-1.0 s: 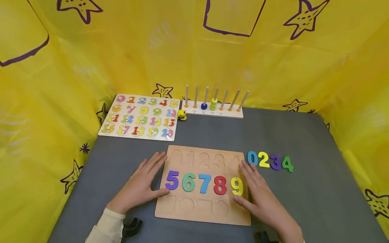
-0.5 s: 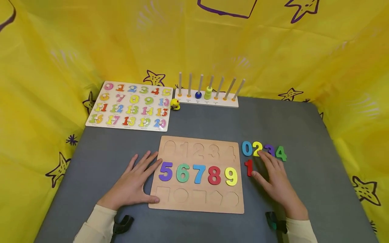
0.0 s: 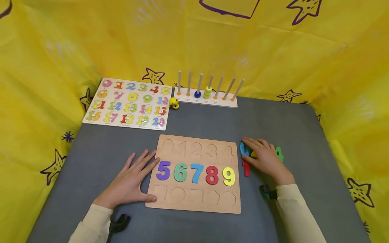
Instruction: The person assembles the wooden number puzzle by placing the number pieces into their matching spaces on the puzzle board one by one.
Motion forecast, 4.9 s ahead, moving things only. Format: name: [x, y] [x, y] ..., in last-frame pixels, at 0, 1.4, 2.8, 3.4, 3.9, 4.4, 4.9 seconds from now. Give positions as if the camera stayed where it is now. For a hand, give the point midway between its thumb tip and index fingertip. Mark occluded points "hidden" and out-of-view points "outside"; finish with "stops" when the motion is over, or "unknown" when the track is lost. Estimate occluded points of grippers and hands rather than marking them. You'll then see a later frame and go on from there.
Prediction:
blue wooden number 0: [244, 148] [168, 149] stops
red wooden number 1: [247, 169] [247, 169] [247, 169] [246, 170] [246, 170] [245, 168] [220, 153]
right hand: [242, 149] [163, 152] [238, 158] [242, 173] [243, 172] [242, 170] [216, 156]

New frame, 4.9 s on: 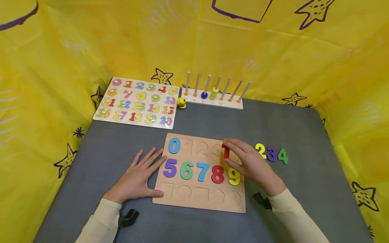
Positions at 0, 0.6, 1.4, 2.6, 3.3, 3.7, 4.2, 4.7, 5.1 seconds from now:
red wooden number 1: [226, 152] [194, 152] [189, 149] stops
yellow wooden number 2: [261, 151] [261, 151] [261, 151] [261, 151] [261, 151] [260, 152] [260, 152] [257, 148] [245, 145]
right hand: [223, 155] [188, 152] [181, 149] [206, 144] [256, 152] [257, 154] [257, 153] [255, 151] [242, 148]

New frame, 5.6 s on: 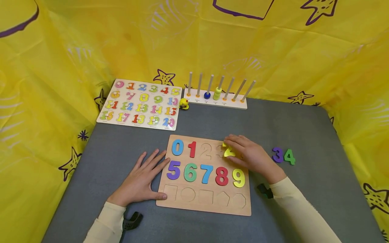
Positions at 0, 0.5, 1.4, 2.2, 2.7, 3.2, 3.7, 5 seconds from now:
yellow wooden number 2: [229, 150] [211, 152] [207, 151] stops
purple wooden number 3: [278, 155] [278, 155] [278, 155] [278, 155] [278, 155] [278, 155] [278, 156] [271, 150]
right hand: [224, 152] [205, 154] [202, 156] [203, 154] [208, 151] [251, 147] [273, 155] [270, 153]

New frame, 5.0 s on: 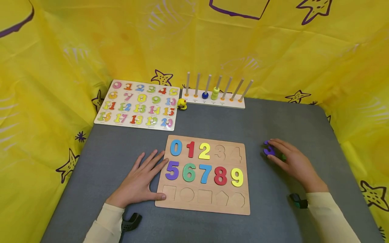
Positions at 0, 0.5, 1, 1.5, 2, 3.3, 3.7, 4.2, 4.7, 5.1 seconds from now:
purple wooden number 3: [269, 149] [241, 148] [224, 151] [221, 153] stops
right hand: [269, 152] [239, 152] [221, 155] [218, 156] [217, 156] [254, 148] [277, 153] [281, 155] [285, 155] [287, 158]

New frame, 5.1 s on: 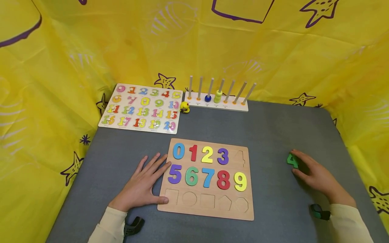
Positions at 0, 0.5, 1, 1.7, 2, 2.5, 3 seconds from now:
green wooden number 4: [292, 161] [292, 162] [291, 162] [263, 159] [247, 161] [240, 160] hidden
right hand: [291, 162] [292, 163] [291, 163] [263, 160] [246, 163] [238, 163] unknown

